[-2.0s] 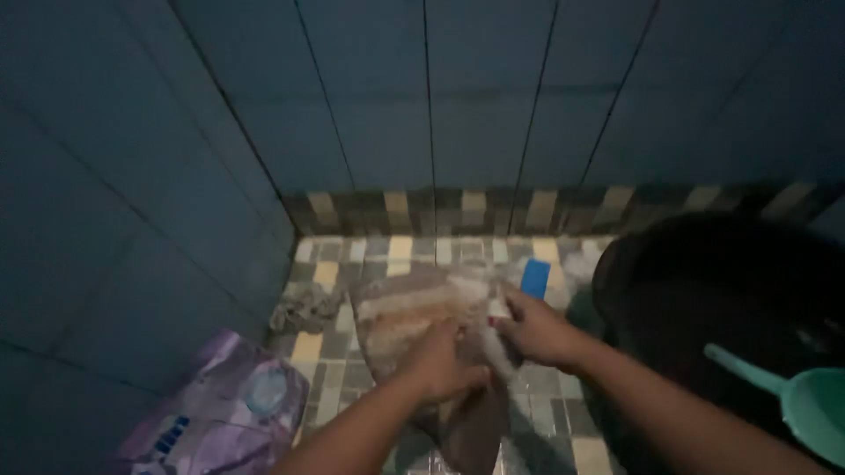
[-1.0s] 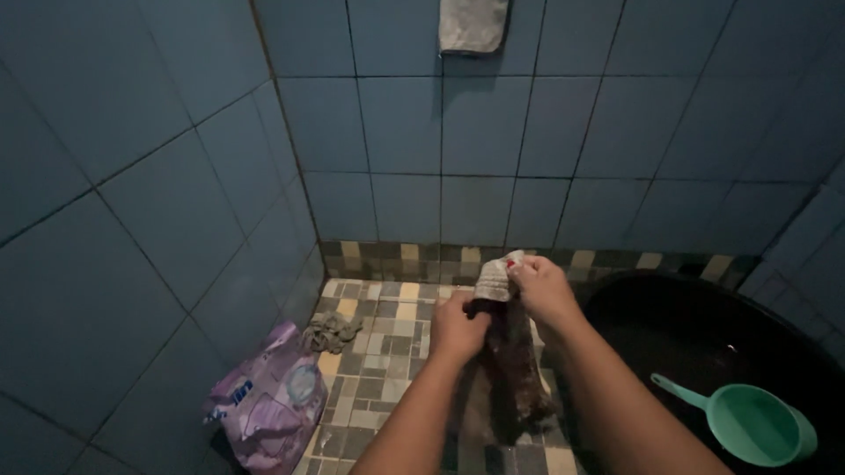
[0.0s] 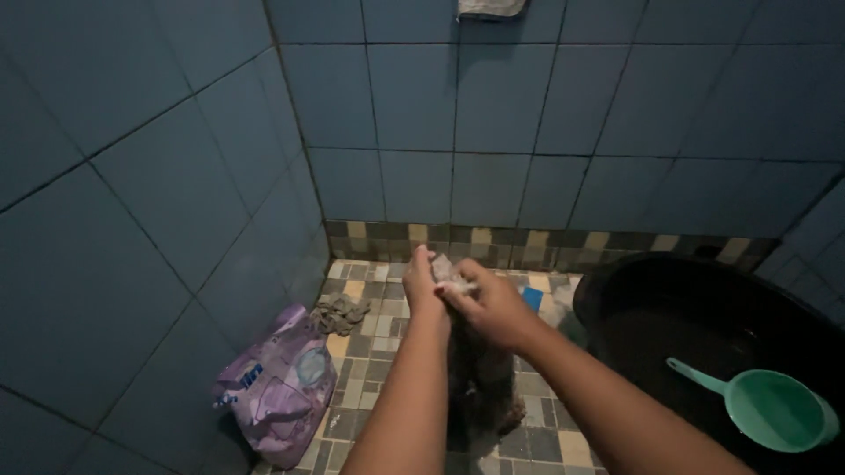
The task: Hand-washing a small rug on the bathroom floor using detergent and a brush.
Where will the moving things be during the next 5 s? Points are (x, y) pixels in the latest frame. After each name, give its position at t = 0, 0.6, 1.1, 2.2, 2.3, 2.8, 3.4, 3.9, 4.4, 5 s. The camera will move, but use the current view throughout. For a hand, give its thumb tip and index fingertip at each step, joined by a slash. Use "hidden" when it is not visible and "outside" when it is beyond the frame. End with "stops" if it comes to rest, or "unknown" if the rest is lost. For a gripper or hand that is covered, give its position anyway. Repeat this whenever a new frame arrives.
small brown shaggy rug: (478, 359) (489, 352) (485, 329) (501, 313) (500, 309) (495, 328) (498, 330) (497, 360) (472, 385) (476, 369)
left hand: (422, 248)/(433, 250) (445, 249)/(461, 256) (414, 230)/(466, 248) (475, 281)/(469, 252) (475, 295)/(473, 261) (452, 258)/(457, 257) (456, 229)/(470, 246) (443, 238)/(465, 256) (419, 257)/(441, 267) (417, 246)/(438, 255)
right hand: (444, 290)/(451, 283) (468, 266)/(474, 266) (507, 225)/(493, 250) (522, 199)/(498, 226) (526, 199)/(501, 231) (537, 250)/(551, 258) (513, 247)/(513, 255) (483, 250)/(480, 277) (446, 282)/(445, 294) (463, 253)/(460, 275)

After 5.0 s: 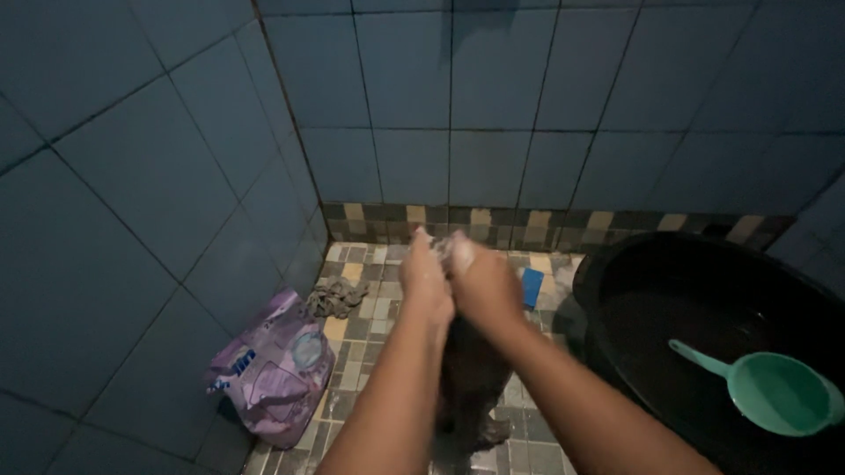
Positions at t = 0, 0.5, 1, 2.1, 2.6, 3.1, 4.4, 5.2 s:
small brown shaggy rug: (471, 354) (478, 364) (497, 360) (491, 355) (505, 350) (506, 342) (510, 322) (496, 349)
left hand: (415, 229)/(436, 239) (424, 237)/(445, 243) (446, 239)/(469, 247) (436, 242)/(463, 250) (445, 238)/(472, 248) (455, 232)/(486, 250) (472, 231)/(503, 239) (485, 232)/(489, 244)
right hand: (458, 236)/(457, 259) (468, 242)/(466, 261) (489, 234)/(487, 262) (485, 239)/(483, 263) (492, 232)/(493, 264) (494, 233)/(496, 260) (497, 225)/(491, 237) (500, 275)/(503, 264)

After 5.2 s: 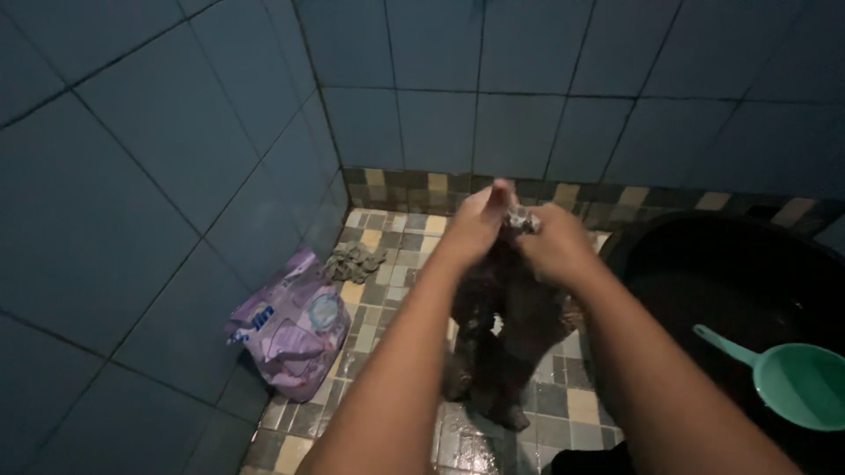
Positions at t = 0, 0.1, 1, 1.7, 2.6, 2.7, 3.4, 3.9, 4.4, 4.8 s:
small brown shaggy rug: (508, 310) (507, 306) (497, 311) (503, 323) (509, 326) (517, 306) (520, 294) (517, 297) (518, 270) (508, 314)
left hand: (505, 191)/(507, 206) (510, 210)/(503, 204) (466, 189)/(484, 202) (460, 200)/(481, 207) (474, 209)/(494, 226) (484, 206)/(507, 225) (487, 173)/(504, 192) (522, 245)/(502, 208) (487, 214)/(480, 223) (472, 194)/(499, 208)
right hand: (517, 237)/(520, 226) (515, 228)/(520, 216) (483, 209)/(489, 221) (476, 220)/(487, 237) (491, 211)/(496, 232) (514, 199)/(516, 227) (522, 211)/(512, 185) (512, 231)/(521, 228) (555, 206)/(550, 186) (485, 240)/(500, 240)

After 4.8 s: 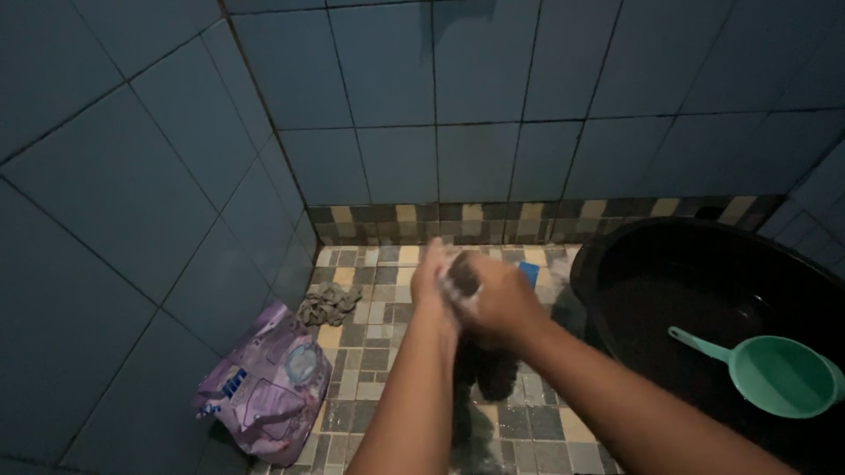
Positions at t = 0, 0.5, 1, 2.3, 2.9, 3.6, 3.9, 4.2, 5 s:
small brown shaggy rug: (479, 356) (488, 340) (497, 334) (476, 353) (485, 353) (518, 307) (522, 301) (498, 328) (448, 325)
left hand: (432, 236)/(460, 247) (461, 243)/(475, 257) (454, 252)/(471, 261) (434, 238)/(452, 252) (441, 248)/(460, 260) (539, 315)/(523, 298) (520, 283)/(494, 286) (471, 242)/(481, 260) (405, 223)/(433, 225)
right hand: (446, 285)/(462, 283) (481, 243)/(493, 257) (479, 237)/(483, 264) (453, 243)/(461, 273) (457, 237)/(466, 272) (525, 196)/(520, 208) (536, 206)/(542, 210) (530, 251)/(539, 254) (410, 304)/(437, 298)

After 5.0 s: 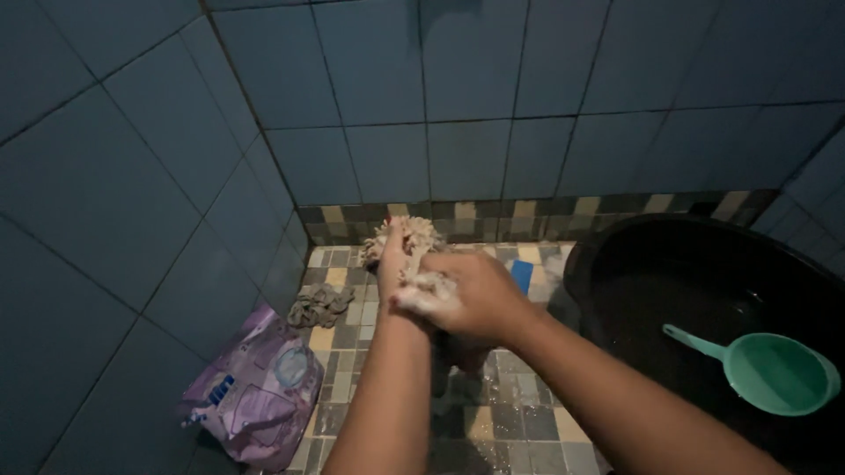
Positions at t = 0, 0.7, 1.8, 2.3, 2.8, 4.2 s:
small brown shaggy rug: (442, 323) (470, 324) (478, 344) (477, 319) (468, 335) (461, 363)
left hand: (398, 219)/(426, 221) (428, 215)/(447, 219) (451, 233)/(466, 241) (439, 236)/(470, 236) (448, 232)/(453, 242) (423, 246)/(431, 248)
right hand: (403, 303)/(430, 296) (461, 223)/(467, 240) (470, 264)/(467, 249) (491, 216)/(493, 228) (460, 233)/(459, 242) (439, 270)/(440, 276)

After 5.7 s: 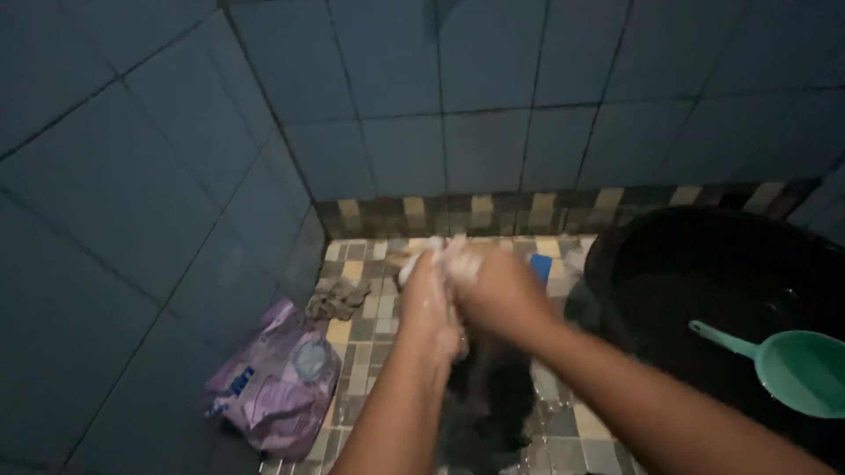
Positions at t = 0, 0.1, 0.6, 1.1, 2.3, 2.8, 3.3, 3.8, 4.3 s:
small brown shaggy rug: (482, 363) (487, 338) (488, 306) (477, 340) (492, 328) (493, 313) (478, 304) (457, 271) (461, 271)
left hand: (432, 247)/(451, 254) (445, 241)/(471, 251) (419, 228)/(448, 232) (419, 241)/(436, 244) (460, 242)/(478, 249) (449, 247)/(459, 250) (435, 221)/(456, 213) (388, 210)/(429, 192) (372, 225)/(382, 208)
right hand: (452, 273)/(461, 281) (474, 235)/(482, 237) (508, 204)/(509, 227) (466, 249)/(465, 258) (486, 240)/(491, 231) (512, 221)/(516, 226) (533, 250)/(539, 247) (495, 312)/(485, 294) (507, 215)/(532, 212)

